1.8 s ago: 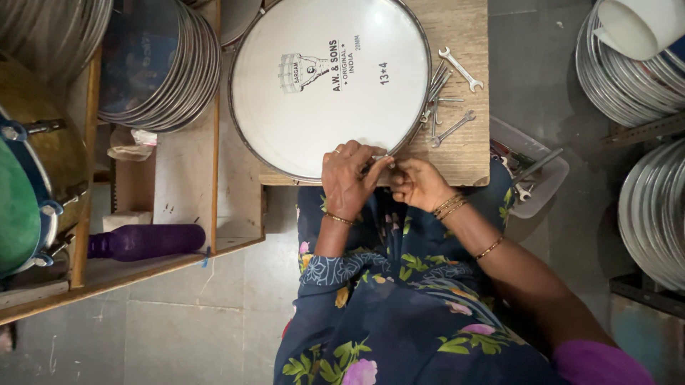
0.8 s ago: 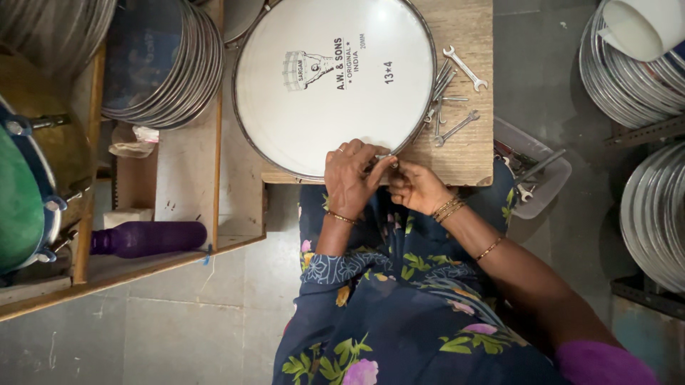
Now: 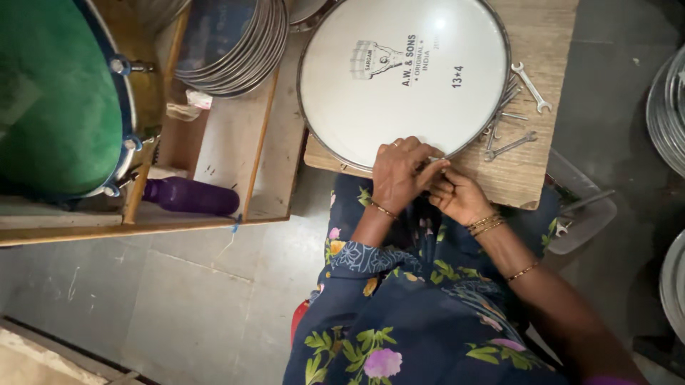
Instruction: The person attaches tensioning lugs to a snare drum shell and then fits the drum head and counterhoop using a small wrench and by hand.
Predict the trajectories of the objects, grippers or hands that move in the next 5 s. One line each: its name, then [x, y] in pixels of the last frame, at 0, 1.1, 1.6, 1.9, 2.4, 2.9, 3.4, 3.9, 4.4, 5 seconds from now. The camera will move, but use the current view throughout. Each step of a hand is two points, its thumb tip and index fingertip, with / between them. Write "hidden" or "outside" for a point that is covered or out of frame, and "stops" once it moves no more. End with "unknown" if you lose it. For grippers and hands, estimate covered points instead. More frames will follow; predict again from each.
metal tension hook rod: [436, 160] hidden hidden hidden hidden hidden hidden hidden hidden [419, 159]
left hand: [448, 163]/[436, 158] [452, 168]/[440, 159] [457, 163]/[443, 152] [453, 162]/[440, 155] [454, 162]/[438, 155] [428, 152]/[415, 152] [443, 153]/[430, 150] [443, 153]/[431, 151] [441, 153]/[427, 151] [442, 157]/[427, 156]
right hand: [446, 167]/[444, 174] [456, 157]/[440, 157] [455, 152]/[451, 161] [452, 151]/[439, 154] [455, 152]/[451, 163] [430, 156]/[420, 159] [439, 159]/[432, 165] stops

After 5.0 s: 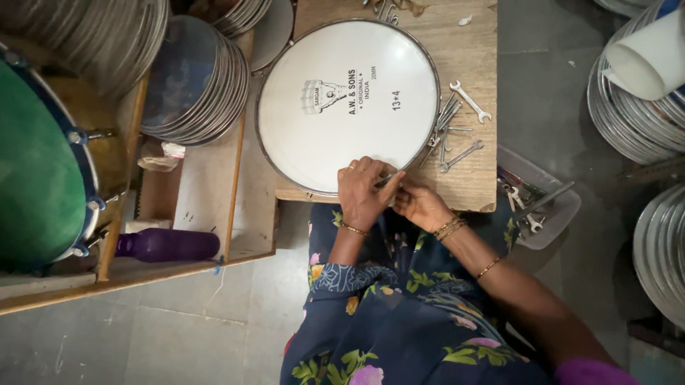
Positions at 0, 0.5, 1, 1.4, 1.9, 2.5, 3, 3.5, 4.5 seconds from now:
steel snare drum with white head: [349, 107] [349, 119] [366, 154] [362, 159] [334, 151] [254, 154] [235, 142] [226, 124] [264, 132]
metal tension hook rod: [385, 179] [405, 179] [437, 175] [432, 163] [397, 153] [331, 178] [322, 189] [327, 191] [324, 177]
left hand: [402, 175]/[389, 174] [317, 153]/[282, 144] [322, 180]/[337, 173] [346, 197]/[376, 187] [343, 211]/[346, 236] [289, 135]/[250, 99] [288, 132]/[256, 94] [289, 130]/[256, 91] [291, 121]/[259, 83]
right hand: [405, 181]/[398, 183] [410, 184]/[407, 189] [448, 182]/[440, 194] [460, 173]/[452, 174] [429, 153]/[429, 165] [351, 169]/[366, 172] [338, 195]/[339, 181] [337, 198]/[340, 182] [341, 173]/[336, 165]

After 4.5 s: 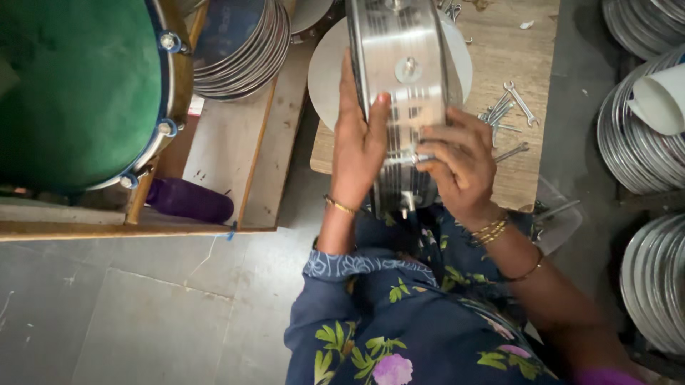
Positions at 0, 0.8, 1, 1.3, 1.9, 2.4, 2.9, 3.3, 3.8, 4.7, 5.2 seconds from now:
steel snare drum with white head: [400, 98] [392, 105] [393, 109] [388, 119] [368, 117] [354, 97] [368, 89] [368, 97] [379, 93] [389, 106] [388, 104]
metal tension hook rod: [401, 160] [372, 129] [370, 131] [359, 152] [341, 163] [334, 167] [355, 168] [363, 169] [383, 157] [397, 157] [400, 159]
metal tension hook rod: hidden hidden hidden hidden hidden hidden hidden hidden [517, 74] [368, 46] [367, 57]
left hand: [384, 96]/[349, 51] [367, 61]/[344, 16] [371, 64]/[355, 15] [359, 85]/[339, 35] [336, 99]/[312, 52] [315, 80]/[289, 43] [330, 79]/[303, 41] [341, 86]/[315, 46] [370, 106]/[312, 52] [375, 118]/[347, 73] [376, 118]/[348, 74]
right hand: [419, 158]/[419, 148] outside outside unknown

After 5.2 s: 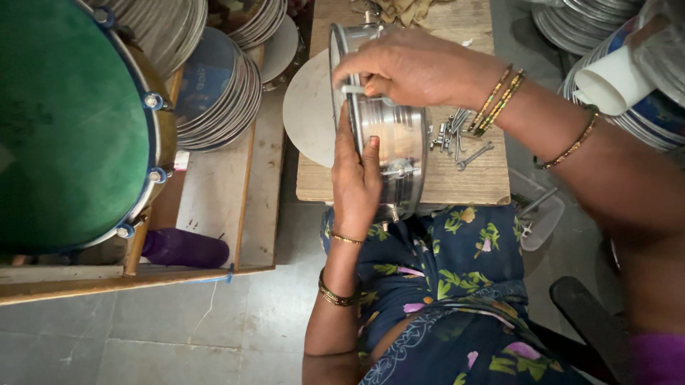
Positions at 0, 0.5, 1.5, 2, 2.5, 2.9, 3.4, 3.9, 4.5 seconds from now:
steel snare drum with white head: [380, 126] [383, 129] [378, 126] [369, 132] stops
metal tension hook rod: [396, 171] [395, 172] [391, 186] [377, 189] [377, 187] [374, 189] [380, 189] stops
metal tension hook rod: [360, 90] [362, 97] [362, 110] [352, 115] [349, 112] [348, 113] [357, 112] stops
small metal tension nut: hidden hidden hidden [439, 154] [443, 97] [405, 100] stops
left hand: [371, 139]/[344, 106] [374, 139]/[332, 100] [355, 131]/[320, 99] [344, 132]/[309, 100] [342, 133]/[302, 99] [339, 135]/[304, 104] [347, 131]/[310, 95] stops
right hand: [366, 88]/[338, 77] [371, 94]/[338, 91] [451, 155]/[448, 149] [438, 164]/[435, 161] [447, 100]/[441, 92] [409, 106]/[406, 95] [404, 108]/[405, 96] stops

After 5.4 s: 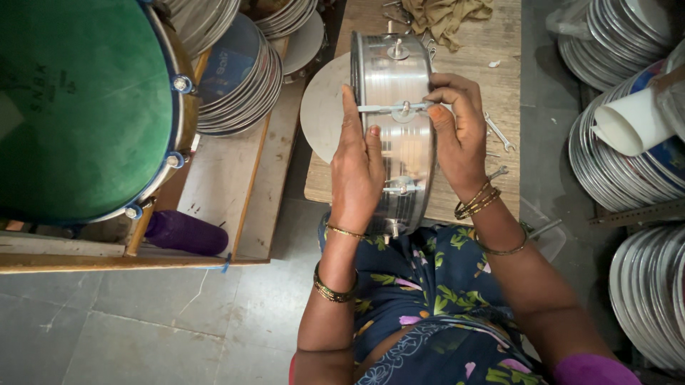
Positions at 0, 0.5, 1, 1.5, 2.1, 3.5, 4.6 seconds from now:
right hand: [430, 105]/[428, 99] [426, 109]/[431, 100] [432, 105]/[430, 96] [429, 101]/[429, 98] [430, 100]/[426, 98] [420, 100]/[421, 97] [418, 94]/[423, 92]

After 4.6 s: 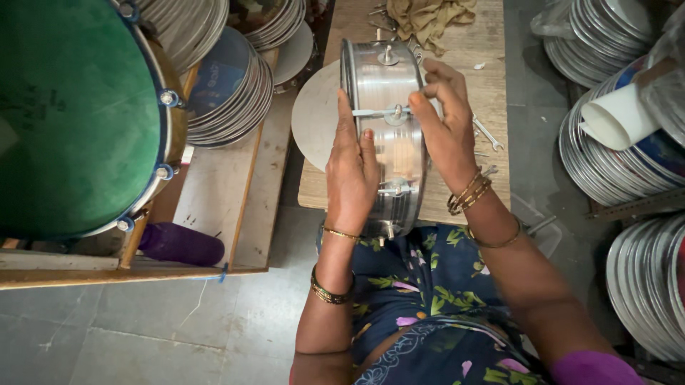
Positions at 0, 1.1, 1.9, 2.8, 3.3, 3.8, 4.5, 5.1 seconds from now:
steel snare drum with white head: [385, 137] [385, 139] [378, 134] [383, 136] [387, 132] [387, 136] [386, 131] [387, 121]
metal tension hook rod: [392, 190] [391, 194] [385, 186] [384, 186] [387, 183] [389, 183] [390, 180] [386, 173]
metal tension hook rod: [377, 112] [376, 115] [363, 109] [366, 111] [372, 105] [374, 108] [374, 104] [373, 94]
small metal tension nut: [409, 110] [411, 114] [397, 104] [400, 108] [409, 104] [407, 108] [405, 103] [408, 95]
left hand: [367, 131]/[339, 92] [365, 133]/[338, 95] [355, 129]/[321, 93] [364, 133]/[326, 99] [364, 129]/[337, 98] [368, 130]/[339, 97] [367, 125]/[341, 93] [365, 122]/[340, 88]
right hand: [410, 97]/[415, 94] [416, 83]/[443, 35] [398, 103]/[399, 99] [400, 107]/[405, 102] [407, 112]/[408, 99] [407, 107]/[409, 103] [404, 102]/[411, 92] [406, 111]/[413, 91]

